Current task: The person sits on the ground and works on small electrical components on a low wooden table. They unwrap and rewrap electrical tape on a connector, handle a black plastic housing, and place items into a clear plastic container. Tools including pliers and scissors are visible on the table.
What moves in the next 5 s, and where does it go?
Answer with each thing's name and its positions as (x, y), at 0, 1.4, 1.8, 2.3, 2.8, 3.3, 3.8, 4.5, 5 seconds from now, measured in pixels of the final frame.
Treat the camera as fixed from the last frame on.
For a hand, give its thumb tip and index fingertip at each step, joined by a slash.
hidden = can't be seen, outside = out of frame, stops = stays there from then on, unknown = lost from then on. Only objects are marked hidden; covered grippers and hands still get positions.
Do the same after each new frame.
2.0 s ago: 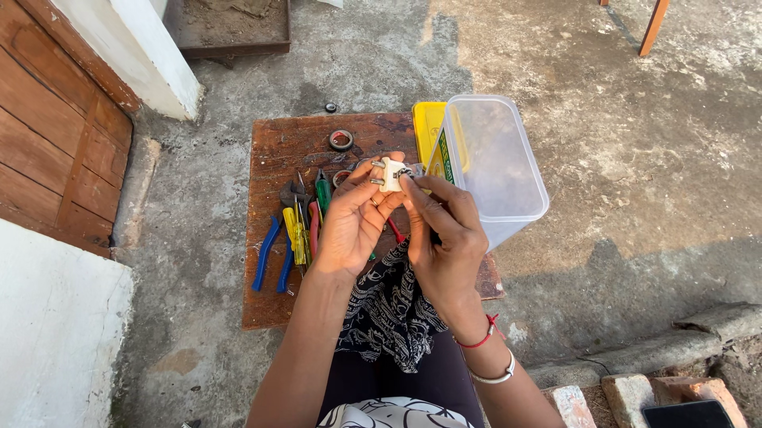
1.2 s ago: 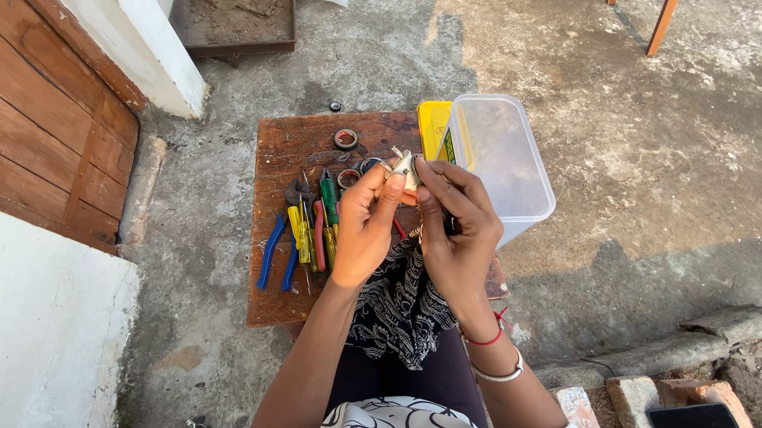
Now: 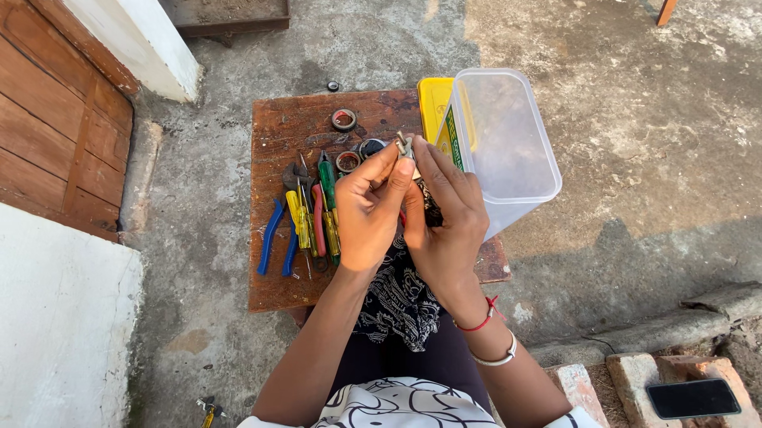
white two-pin plug: (407, 156) (396, 153) (392, 148) (396, 154) (407, 162) (412, 161) (386, 168) (398, 178) (411, 184)
left hand: (408, 163)/(408, 139) (400, 166)/(403, 147) (389, 157)/(403, 142) (390, 155)/(416, 156) (391, 160)/(403, 125) (403, 170)/(411, 157) (387, 169)/(386, 152) (394, 171)/(399, 153) (409, 184)/(412, 162)
right hand: (410, 183)/(418, 142) (408, 178)/(412, 155) (408, 185)/(404, 155) (412, 198)/(402, 161) (410, 179)/(412, 153) (418, 179)/(411, 185) (404, 175)/(401, 146) (411, 171)/(413, 165) (429, 155)/(433, 176)

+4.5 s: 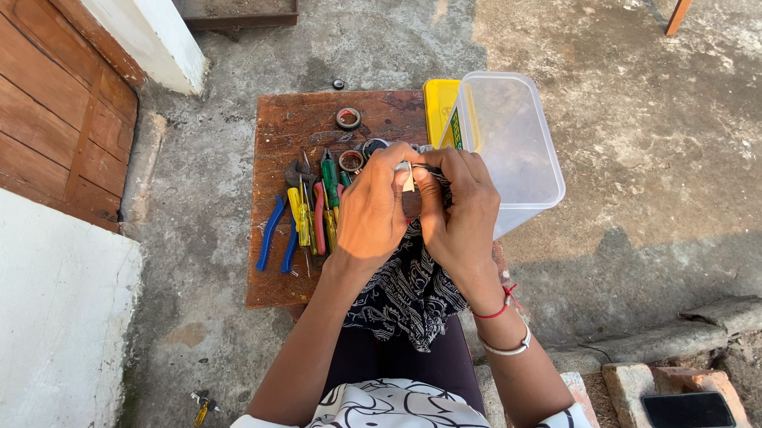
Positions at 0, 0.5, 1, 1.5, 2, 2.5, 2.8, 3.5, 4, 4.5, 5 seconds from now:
white two-pin plug: (407, 177) (420, 184) (380, 170) (377, 169) (382, 173) (391, 183) (371, 168) (396, 178) (502, 116) (501, 159) hidden
left hand: (403, 171)/(409, 152) (417, 184)/(422, 162) (383, 169)/(371, 156) (378, 166)/(364, 154) (392, 174)/(377, 152) (396, 186)/(393, 171) (370, 164)/(374, 152) (407, 182)/(400, 163) (512, 129)/(509, 111) (492, 161)/(503, 151) (467, 176)/(474, 168)
right hand: (420, 171)/(422, 165) (438, 156)/(441, 176) (419, 168)/(402, 156) (411, 174)/(410, 150) (402, 181)/(420, 193) (414, 196)/(415, 198) (433, 188)/(442, 185) (423, 179)/(427, 185) (431, 210)/(428, 217) (425, 215)/(421, 222) (425, 211)/(422, 220)

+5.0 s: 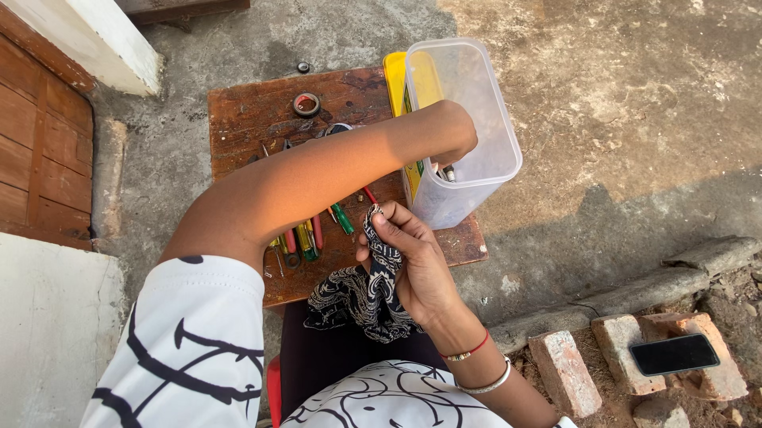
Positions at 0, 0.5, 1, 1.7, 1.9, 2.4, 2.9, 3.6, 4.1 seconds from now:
black patterned cloth: (367, 291) (371, 288) (367, 297) (363, 300) (368, 291) (358, 298) (370, 310) stops
round black plastic housing: (338, 130) (338, 130) (338, 130) (352, 147) (348, 136) (357, 156) (375, 168) (381, 167) (377, 172)
left hand: (435, 162)/(441, 152) (460, 160)/(455, 147) (372, 75)/(361, 69) (356, 164)/(352, 138) (365, 145)/(354, 119) (328, 139)/(367, 151) (344, 158)/(389, 154) (347, 154)/(403, 150) (340, 154)/(394, 148)
right hand: (379, 214)/(378, 224) (373, 210)/(368, 217) (369, 233)/(360, 236) (369, 245)/(350, 246) (377, 225)/(364, 213) (357, 165)/(354, 144) (381, 181)/(381, 164) (386, 186)/(388, 181) (398, 182)/(399, 175)

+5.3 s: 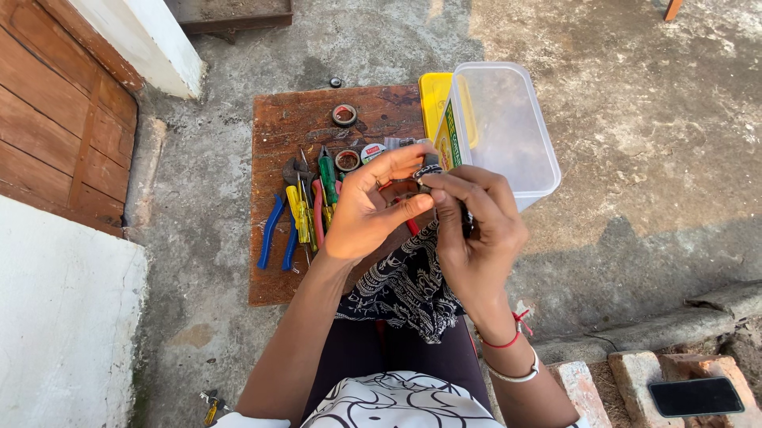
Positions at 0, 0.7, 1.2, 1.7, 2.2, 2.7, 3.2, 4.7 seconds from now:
black patterned cloth: (405, 285) (412, 286) (422, 283) (425, 280) (416, 278) (413, 280) (418, 289) (415, 290)
round black plastic housing: (429, 175) (438, 172) (437, 174) (436, 168) (421, 167) (426, 163) (432, 158) (423, 147)
left hand: (431, 203)/(429, 147) (444, 195)/(449, 159) (438, 190)/(440, 155) (425, 179)/(437, 147) (415, 174)/(417, 149) (422, 175)/(423, 148) (428, 165)/(433, 145) (419, 159)/(422, 146)
right hand: (443, 188)/(437, 176) (459, 174)/(462, 151) (455, 175)/(466, 151) (454, 167)/(465, 154) (438, 169)/(453, 147) (436, 174)/(453, 145) (441, 177)/(464, 144) (434, 179)/(456, 139)

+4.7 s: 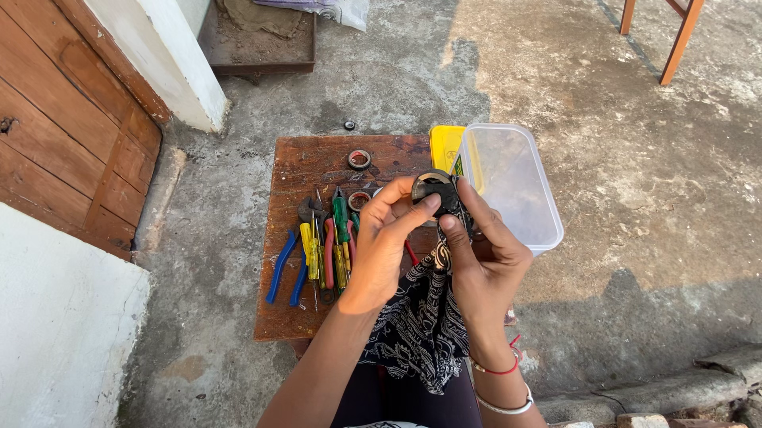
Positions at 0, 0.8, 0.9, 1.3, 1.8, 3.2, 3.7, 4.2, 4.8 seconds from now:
round black plastic housing: (435, 193) (428, 193) (432, 193) (425, 197) (432, 199) (432, 194) (427, 207) (419, 192) (427, 196)
left hand: (431, 204)/(434, 191) (416, 187)/(428, 193) (422, 190)/(430, 195) (430, 197)/(430, 201) (429, 195)/(439, 196) (405, 201)/(409, 209) (389, 199)/(435, 191) (387, 188)/(433, 180) (446, 227)/(408, 152)
right hand: (444, 222)/(465, 187) (430, 219)/(458, 191) (439, 216)/(460, 193) (418, 240)/(448, 186) (422, 231)/(451, 197) (432, 224)/(426, 195) (422, 253)/(411, 229) (436, 241)/(423, 229) (444, 227)/(450, 208)

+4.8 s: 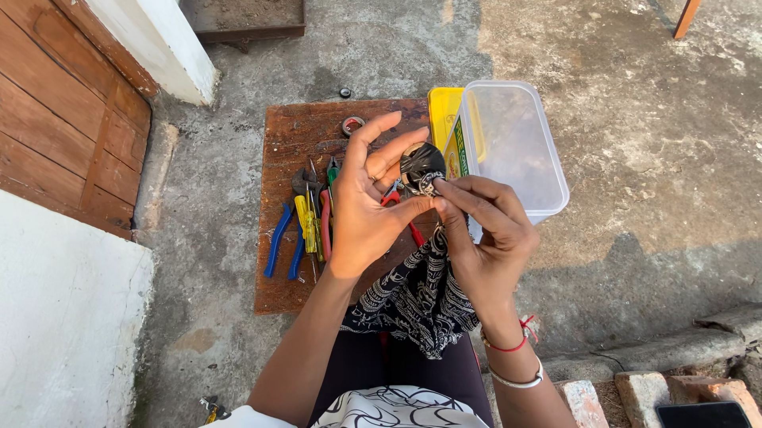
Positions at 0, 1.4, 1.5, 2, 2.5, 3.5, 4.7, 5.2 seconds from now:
black patterned cloth: (417, 297) (427, 305) (432, 302) (451, 299) (455, 297) (434, 291) (427, 292) (415, 300)
round black plastic housing: (421, 166) (436, 168) (443, 153) (478, 161) (477, 163) stops
red screwdriver: (416, 234) (416, 234) (416, 234) (416, 234) (416, 234) (416, 234) (433, 237) (433, 236)
left hand: (444, 201)/(402, 119) (450, 200)/(419, 121) (456, 188)/(437, 126) (465, 179)/(470, 163) (465, 174)/(473, 162) (417, 174)/(422, 148) (429, 217)/(422, 201) (359, 207)/(353, 197)
right hand: (441, 201)/(448, 179) (474, 226)/(481, 208) (495, 220)/(507, 203) (537, 226)/(552, 214) (530, 232)/(544, 218) (488, 226)/(501, 211) (467, 232)/(480, 215) (458, 234)/(468, 214)

